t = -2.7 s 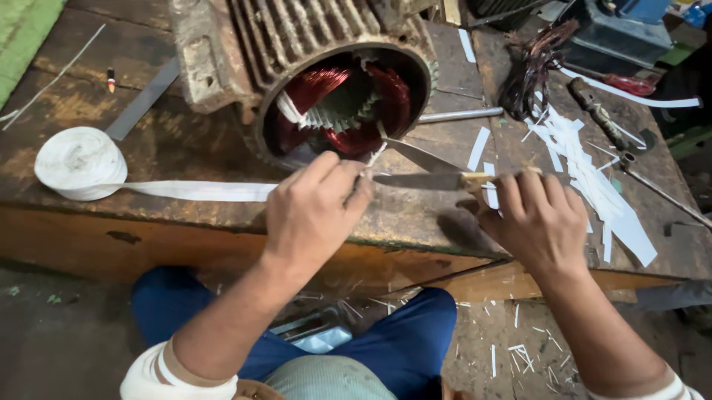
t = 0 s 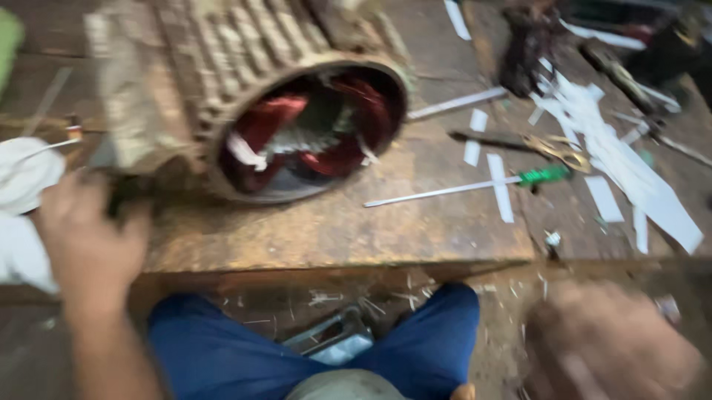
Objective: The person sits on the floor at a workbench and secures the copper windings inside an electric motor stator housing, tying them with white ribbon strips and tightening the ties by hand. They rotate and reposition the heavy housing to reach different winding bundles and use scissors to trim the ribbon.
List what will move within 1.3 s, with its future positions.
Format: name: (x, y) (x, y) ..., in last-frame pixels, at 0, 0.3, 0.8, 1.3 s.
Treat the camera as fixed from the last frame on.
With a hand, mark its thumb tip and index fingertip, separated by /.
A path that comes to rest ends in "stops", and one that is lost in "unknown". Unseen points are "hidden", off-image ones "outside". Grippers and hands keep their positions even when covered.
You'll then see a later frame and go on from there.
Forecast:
ribbed motor stator housing: (273, 89) (273, 89) (268, 64) (245, 75)
left hand: (136, 208)/(106, 191) (100, 173)/(72, 147) (103, 66)/(94, 17) outside
right hand: (529, 266)/(539, 240) (462, 211)/(466, 197) (455, 217)/(459, 205) (453, 215)/(457, 206)

